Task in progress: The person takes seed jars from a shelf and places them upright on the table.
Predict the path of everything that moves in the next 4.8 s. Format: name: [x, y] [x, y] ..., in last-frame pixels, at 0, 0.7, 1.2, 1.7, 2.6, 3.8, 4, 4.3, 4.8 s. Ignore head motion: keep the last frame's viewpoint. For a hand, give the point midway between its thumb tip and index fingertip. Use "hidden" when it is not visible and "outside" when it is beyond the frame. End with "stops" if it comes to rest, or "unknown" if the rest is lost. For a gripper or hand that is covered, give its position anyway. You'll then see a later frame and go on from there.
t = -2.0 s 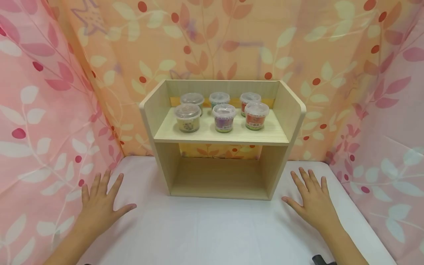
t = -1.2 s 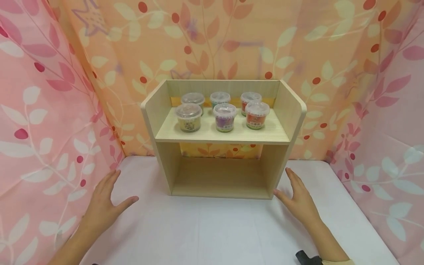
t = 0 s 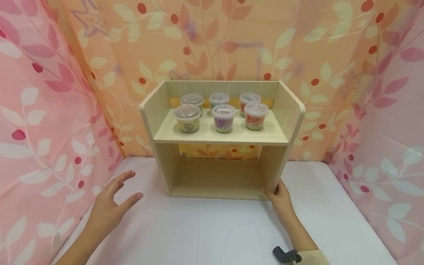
wide seed jar with yellow label: [188, 119] [188, 119] [188, 119] [188, 119] [187, 119] [163, 179] [166, 187] [172, 196] [174, 199]
left hand: [136, 185] [153, 172] [171, 154] [176, 117] [184, 112] [156, 178] [159, 187] [167, 196] [169, 198]

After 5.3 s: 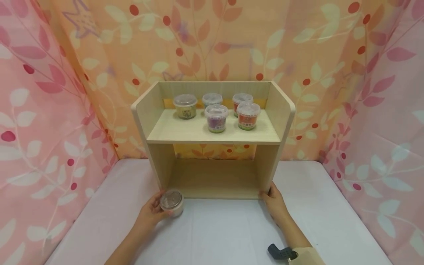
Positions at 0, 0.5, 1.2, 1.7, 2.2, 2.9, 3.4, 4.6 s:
left hand: [167, 203] [169, 203] [168, 201] [161, 173] [168, 101] [185, 85] [182, 98] [175, 101]

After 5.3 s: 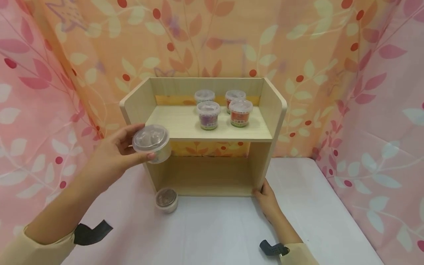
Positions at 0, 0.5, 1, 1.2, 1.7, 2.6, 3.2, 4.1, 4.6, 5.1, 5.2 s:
wide seed jar with yellow label: [153, 144] [152, 184] [152, 208] [153, 215] [159, 228] [158, 231] stops
left hand: [148, 139] [147, 183] [149, 208] [151, 216] [157, 228] [157, 232] [156, 232] [145, 199] [152, 164] [169, 127] [173, 122]

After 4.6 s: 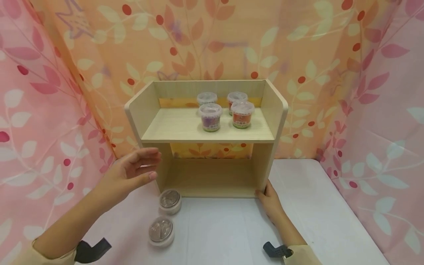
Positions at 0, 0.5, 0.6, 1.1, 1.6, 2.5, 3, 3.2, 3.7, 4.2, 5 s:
seed jar with purple label: [211, 117] [211, 117] [211, 117] [211, 117] [211, 117] [210, 117] [205, 119] [203, 120] [196, 140] [198, 169] [207, 191]
left hand: [156, 165] [171, 129] [175, 124] [190, 108] [201, 107] [207, 110] [203, 110] [201, 112] [192, 134] [196, 166] [206, 189]

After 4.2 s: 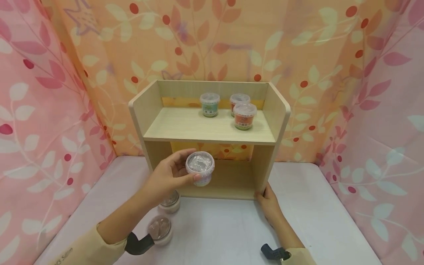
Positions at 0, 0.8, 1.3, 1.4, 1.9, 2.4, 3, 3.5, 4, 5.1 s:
seed jar with purple label: [200, 169] [207, 191] [211, 200] stops
left hand: [198, 165] [206, 189] [208, 198] [208, 199] [208, 201] [207, 198] [204, 192] [203, 184] [206, 165] [206, 86]

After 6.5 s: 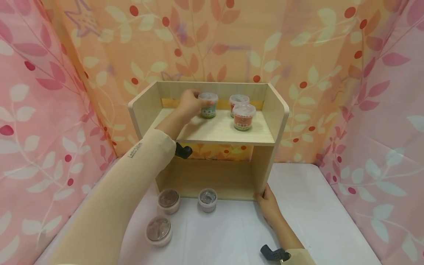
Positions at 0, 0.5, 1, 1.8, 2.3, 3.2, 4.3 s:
seed jar with green label: [208, 105] [201, 100] [200, 110] [198, 148] [192, 179] [204, 213] [206, 223]
left hand: [206, 97] [200, 91] [197, 101] [194, 144] [189, 177] [204, 212] [206, 223]

